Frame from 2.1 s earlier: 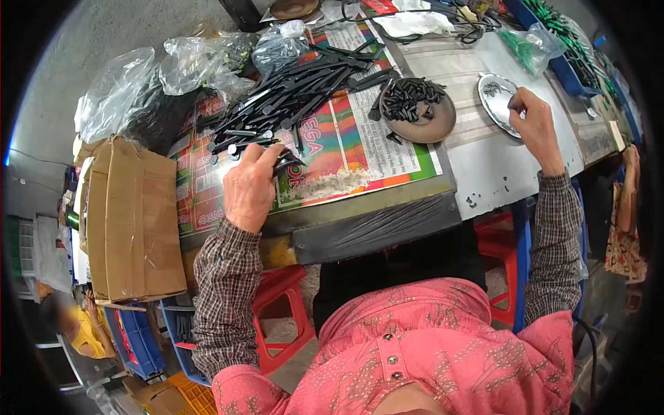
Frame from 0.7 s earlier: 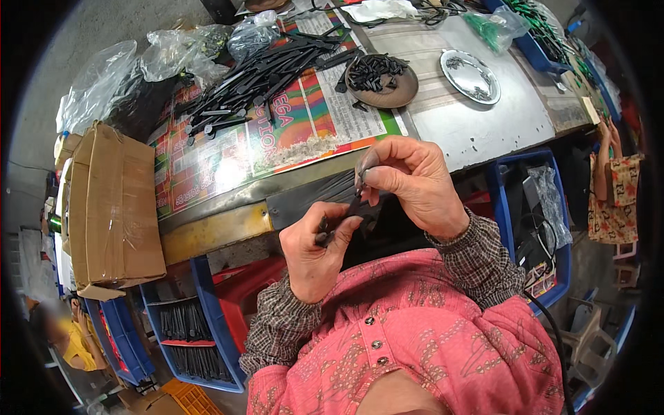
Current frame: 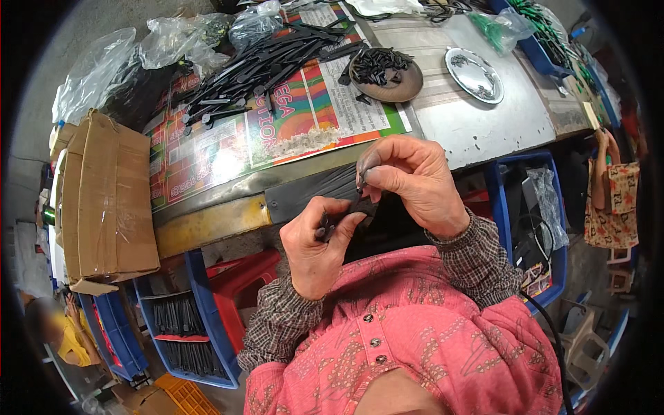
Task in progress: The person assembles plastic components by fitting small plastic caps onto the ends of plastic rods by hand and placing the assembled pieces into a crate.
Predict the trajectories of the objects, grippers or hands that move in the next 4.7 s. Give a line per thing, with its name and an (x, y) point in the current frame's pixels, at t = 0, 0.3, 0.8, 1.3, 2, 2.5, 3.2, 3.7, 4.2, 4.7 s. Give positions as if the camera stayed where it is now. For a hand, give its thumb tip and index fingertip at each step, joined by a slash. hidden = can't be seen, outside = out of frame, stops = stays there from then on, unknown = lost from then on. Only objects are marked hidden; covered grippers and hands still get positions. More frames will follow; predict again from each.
bunch of black plastic rods: (336, 220) (335, 216) (335, 213) (331, 201) (333, 199) (315, 192) (315, 191) (323, 205) (335, 216) (334, 217)
left hand: (357, 216)/(344, 209) (354, 210)/(340, 204) (351, 209)/(337, 200) (349, 200)/(334, 192) (347, 198)/(333, 189) (332, 187)/(320, 183) (332, 189)/(326, 183) (342, 205)/(333, 197) (355, 216)/(344, 206) (355, 214)/(345, 206)
right hand: (369, 177)/(365, 170) (363, 175)/(359, 171) (360, 175)/(359, 168) (359, 155)/(355, 152) (362, 157)/(359, 152) (408, 79)/(406, 72) (402, 78)/(400, 75) (383, 127)/(379, 118) (375, 163)/(368, 155) (363, 181)/(359, 172)

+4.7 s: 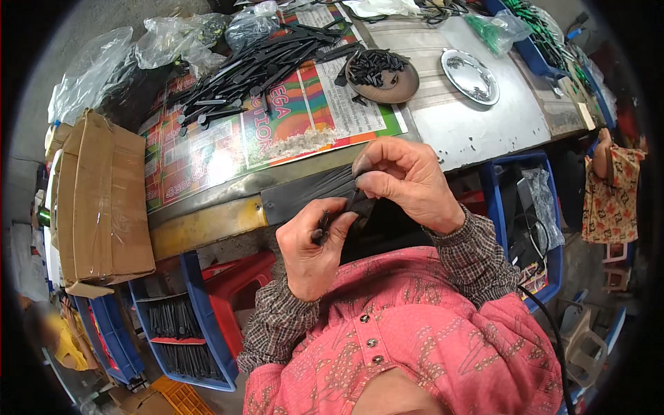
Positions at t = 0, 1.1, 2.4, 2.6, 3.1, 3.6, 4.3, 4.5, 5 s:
bunch of black plastic rods: (331, 219) (325, 216) (323, 215) (326, 217) (327, 215) (326, 215) (319, 214) (331, 218) (318, 233)
left hand: (351, 216)/(341, 207) (351, 215)/(339, 206) (347, 212)/(336, 205) (351, 215)/(340, 208) (346, 210)/(335, 203) (346, 207)/(333, 200) (344, 208)/(333, 204) (347, 213)/(338, 207) (321, 241)/(306, 232)
right hand: (360, 182)/(355, 174) (351, 183)/(347, 175) (340, 182)/(344, 178) (345, 187)/(350, 180) (343, 186)/(345, 178) (340, 183)/(344, 177) (337, 184)/(344, 179) (342, 188)/(350, 183) (330, 206)/(330, 200)

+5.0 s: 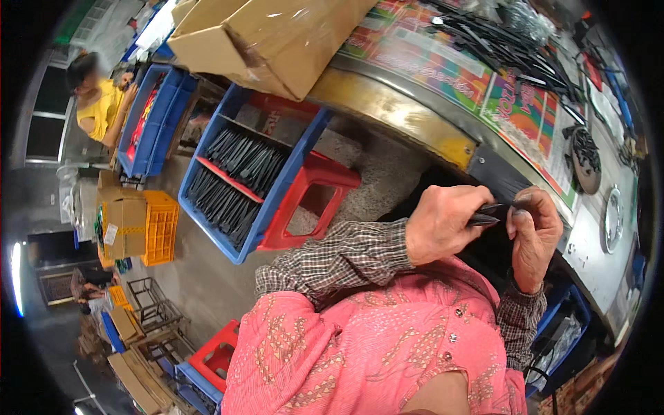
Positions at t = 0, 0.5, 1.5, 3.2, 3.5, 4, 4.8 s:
bunch of black plastic rods: (490, 214) (276, 156) hidden hidden hidden hidden hidden
black plastic rod: hidden hidden hidden (479, 71) (492, 91) (507, 127) (521, 195)
left hand: (485, 221)/(486, 205) (278, 157)/(275, 153) (235, 148)/(226, 135) (475, 72)/(476, 66) (483, 95)/(486, 86) (503, 135)/(507, 124) (520, 200)/(527, 190)
right hand: (517, 207)/(519, 202) (515, 203)/(515, 204) (510, 208)/(514, 206) (604, 232)/(605, 230) (610, 242)/(611, 238) (609, 231)/(607, 231) (598, 229)/(601, 219)

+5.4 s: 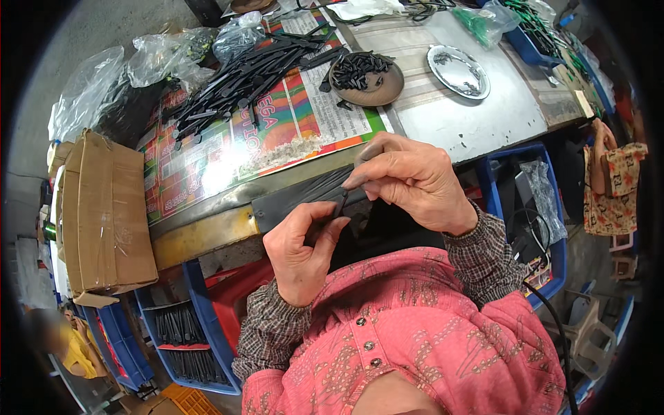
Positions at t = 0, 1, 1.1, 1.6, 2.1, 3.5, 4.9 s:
black plastic rod: (338, 209) (338, 211) (336, 210) (338, 202) (311, 191) (339, 210) (341, 215)
left hand: (340, 220)/(331, 210) (333, 219)/(327, 209) (332, 217)/(327, 207) (333, 218)/(328, 205) (316, 201)/(304, 192) (338, 228)/(328, 214) (343, 226)/(337, 213)
right hand: (367, 188)/(353, 182) (364, 194)/(350, 185) (360, 194)/(348, 184) (349, 189)/(351, 179) (391, 83)/(387, 74) (360, 189)/(349, 175) (352, 201)/(349, 192)

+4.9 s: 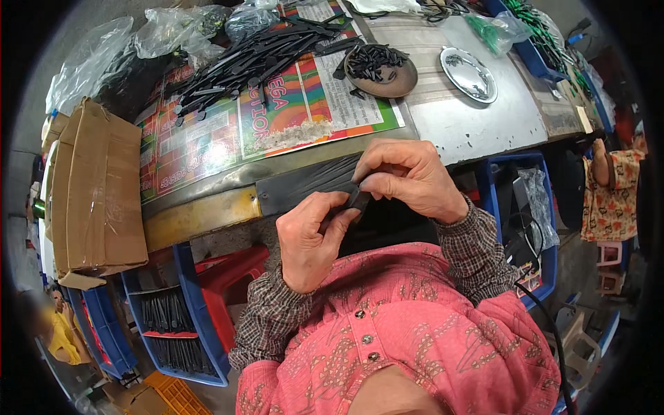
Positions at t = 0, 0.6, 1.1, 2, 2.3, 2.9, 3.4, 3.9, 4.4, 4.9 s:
black plastic rod: (350, 201) (348, 201) (345, 200) (341, 197) (343, 195) (337, 192) (336, 188) (311, 159) hidden hidden
left hand: (349, 213)/(344, 200) (350, 209)/(344, 198) (349, 208)/(342, 198) (346, 206)/(338, 196) (347, 206)/(338, 194) (343, 203)/(334, 191) (342, 198)/(329, 188) (310, 169)/(305, 155) (267, 79)/(265, 67) (273, 86)/(267, 78)
right hand: (363, 187)/(361, 178) (356, 184)/(350, 172) (349, 181)/(353, 177) (346, 177)/(349, 173) (348, 175)/(350, 170) (344, 173)/(351, 171) (340, 170)/(348, 170) (342, 150)/(341, 144) (378, 128)/(378, 124) (481, 90)/(481, 88)

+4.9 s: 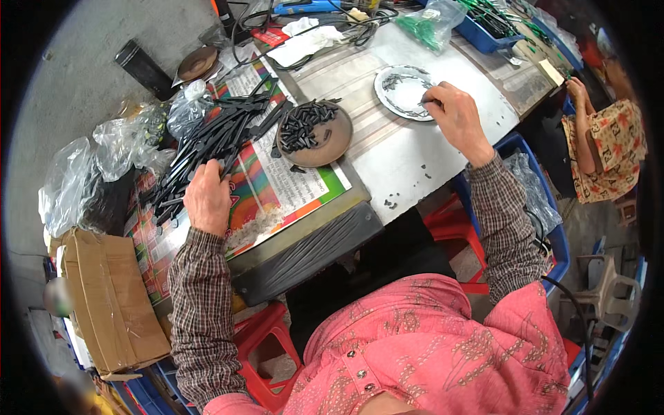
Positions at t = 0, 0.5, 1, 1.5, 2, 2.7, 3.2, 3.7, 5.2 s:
small bunch of black plastic rods: hidden (227, 197) (236, 228) (249, 258) (289, 272) (290, 281) (293, 277) (296, 277) (321, 286)
left hand: (225, 178)/(216, 172) (227, 206)/(221, 195) (241, 232)/(234, 223) (257, 260)/(253, 248) (300, 271)/(295, 260) (303, 278)/(302, 268) (304, 273)/(304, 265) (306, 273)/(305, 263) (328, 289)/(323, 281)
right hand: (426, 105)/(426, 102) (422, 97)/(423, 99) (425, 95)/(425, 94) (422, 101)/(417, 88) (409, 134)/(403, 123) (440, 112)/(438, 108) (425, 85)/(424, 82) (425, 95)/(428, 90) (342, 264)/(330, 261)

